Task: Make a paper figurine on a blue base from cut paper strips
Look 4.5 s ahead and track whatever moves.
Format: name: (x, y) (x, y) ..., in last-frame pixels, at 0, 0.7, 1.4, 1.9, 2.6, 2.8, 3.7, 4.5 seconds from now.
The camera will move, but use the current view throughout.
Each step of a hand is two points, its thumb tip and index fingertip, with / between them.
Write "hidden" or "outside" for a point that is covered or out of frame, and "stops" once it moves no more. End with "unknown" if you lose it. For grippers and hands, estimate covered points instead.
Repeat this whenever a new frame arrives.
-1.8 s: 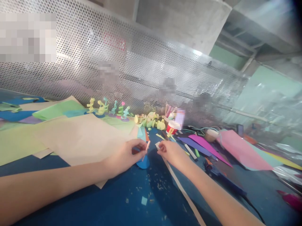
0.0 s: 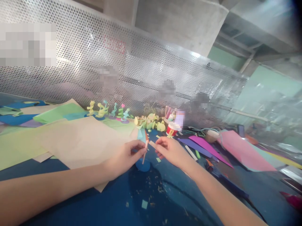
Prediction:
paper stem on a round blue base: (144, 156) (144, 156) (143, 156) (141, 156) (139, 163) (141, 162) (141, 154) (138, 164)
long beige paper strip: (153, 145) (152, 145) (151, 146) (157, 161) (157, 161) (147, 145) (145, 143) (167, 172)
left hand: (147, 149)/(148, 153) (146, 148)/(148, 152) (147, 150)/(151, 146) (146, 150)/(149, 148) (146, 151)/(150, 149) (147, 151)/(149, 148) stops
right hand: (153, 144)/(155, 148) (153, 145)/(153, 146) (152, 146)/(152, 148) (150, 148)/(148, 147) (150, 147)/(149, 149) (150, 146)/(149, 147) (148, 145)/(148, 145) (149, 146)/(148, 144)

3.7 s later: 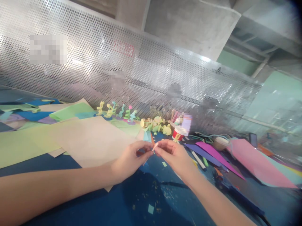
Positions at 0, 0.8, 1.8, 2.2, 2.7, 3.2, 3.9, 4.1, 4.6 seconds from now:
paper stem on a round blue base: (148, 157) (146, 167) (147, 162) (151, 147) (147, 154) (151, 156) (160, 164) (160, 162) (157, 158)
long beige paper strip: (156, 146) (180, 178) (178, 174) (180, 174) (153, 174) (155, 186) (156, 166) (152, 160) (149, 160)
left hand: (152, 152)/(155, 149) (153, 153)/(156, 150) (153, 152)/(153, 155) (151, 150)/(153, 153) (151, 150)/(150, 151) (151, 157)/(154, 157) (157, 162)/(163, 164) (157, 162)/(162, 164) (157, 158)/(161, 159)
right hand: (156, 148)/(155, 148) (157, 149)/(155, 147) (157, 148)/(156, 145) (169, 150)/(167, 144) (169, 161)/(154, 150) (168, 165)/(159, 166) (164, 152)/(171, 152) (165, 146)/(171, 152) (167, 142)/(167, 143)

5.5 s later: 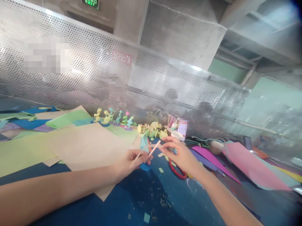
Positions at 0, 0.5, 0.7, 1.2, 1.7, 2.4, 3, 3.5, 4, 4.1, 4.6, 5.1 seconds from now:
paper stem on a round blue base: (151, 154) (146, 149) (147, 152) (146, 166) (155, 172) (148, 159) (149, 159) (150, 160) (149, 159) stops
long beige paper strip: (139, 155) (165, 165) (162, 173) (146, 185) (166, 154) (168, 149) (156, 148) (157, 148) (158, 155) (158, 154) (156, 151) (164, 159)
left hand: (149, 155)/(152, 162) (145, 150)/(145, 153) (147, 152)/(147, 156) (152, 169)/(154, 168) (154, 170)/(157, 171) (150, 157)/(152, 159) (150, 157)/(153, 159) (150, 158)/(153, 160) (150, 157)/(155, 159) (150, 157)/(155, 158) (151, 159)/(155, 157) (150, 158)/(151, 162)
right hand: (163, 149)/(161, 151) (165, 154)/(160, 152) (165, 164)/(157, 168) (156, 169)/(155, 174) (161, 161)/(158, 158) (158, 151)/(156, 154) (158, 153)/(157, 146) (156, 155)/(155, 156) (159, 155)/(160, 158) (158, 155)/(159, 157) (154, 155)/(155, 155) (167, 148)/(166, 153)

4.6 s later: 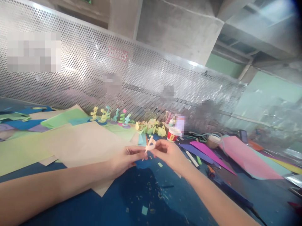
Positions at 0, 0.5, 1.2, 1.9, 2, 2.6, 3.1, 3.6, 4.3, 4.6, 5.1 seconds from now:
paper stem on a round blue base: (145, 154) (145, 153) (145, 152) (145, 153) (147, 157) (149, 162) (149, 161) (149, 162) (149, 161) (148, 160) (155, 161)
long beige paper strip: (152, 146) (160, 154) (160, 154) (161, 156) (162, 159) (164, 165) (165, 166) (165, 167) (165, 166) (165, 163) (167, 160)
dark blue hot glue gun: (228, 190) (225, 187) (224, 186) (250, 186) (243, 181) (190, 170) (188, 168) (186, 169) (192, 171) (235, 182) hidden
left hand: (147, 154)/(151, 153) (147, 153)/(148, 158) (147, 151)/(147, 156) (148, 152)/(149, 155) (149, 154)/(150, 159) (151, 159)/(152, 167) (151, 159)/(154, 165) (151, 159)/(152, 167) (151, 159)/(151, 167) (152, 157)/(152, 165) (158, 160)/(159, 169)
right hand: (150, 150)/(152, 150) (163, 143)/(162, 148) (234, 194)/(228, 189) (236, 193)/(230, 195) (231, 188)/(222, 195) (184, 179)/(187, 196) (181, 176)/(187, 198) (179, 175)/(189, 199) (187, 181)/(191, 201) (225, 189)/(225, 182) (171, 160)/(166, 154)

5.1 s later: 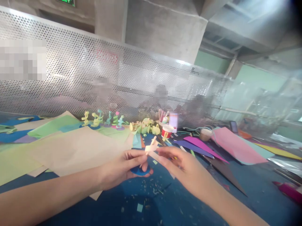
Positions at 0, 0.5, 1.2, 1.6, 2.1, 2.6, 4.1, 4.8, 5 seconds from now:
paper stem on a round blue base: (145, 159) (145, 159) (146, 160) (145, 160) (145, 154) (142, 152) (148, 165) (147, 156) (147, 157)
long beige paper strip: (157, 157) (166, 169) (170, 171) (161, 163) (153, 150) (161, 161) (158, 148) (163, 159) (164, 162)
left hand: (148, 157)/(149, 167) (147, 157)/(151, 164) (148, 158)/(147, 170) (147, 159)/(147, 168) (146, 157)/(146, 159) (144, 155)/(144, 158) (149, 171)/(148, 150) (148, 166)/(148, 154) (148, 166)/(149, 157)
right hand: (160, 156)/(156, 151) (153, 154)/(148, 153) (154, 153)/(149, 155) (151, 153)/(149, 155) (147, 150)/(146, 150) (166, 157)/(159, 144) (150, 152)/(149, 152) (153, 158)/(152, 156) (151, 159)/(150, 158)

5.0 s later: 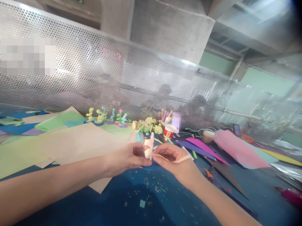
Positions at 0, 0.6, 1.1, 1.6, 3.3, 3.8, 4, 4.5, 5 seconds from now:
paper stem on a round blue base: (151, 154) (149, 151) (149, 154) (150, 139) (146, 140) (150, 149) stops
long beige paper strip: (168, 160) (167, 163) (168, 174) (165, 158) (161, 160) (163, 171) (164, 173) (164, 171) (164, 169)
dark blue hot glue gun: (226, 191) hidden hidden hidden (222, 189) (210, 181) (205, 177) (187, 164) (186, 162)
left hand: (152, 163)/(152, 155) (150, 160)/(148, 156) (151, 166)/(154, 158) (148, 144)/(151, 141) (148, 146)/(147, 146) (151, 156)/(150, 155) stops
right hand: (155, 156)/(155, 155) (180, 141)/(165, 138) (150, 158)/(148, 157) (151, 138)/(151, 138) (227, 197)/(221, 188) unknown

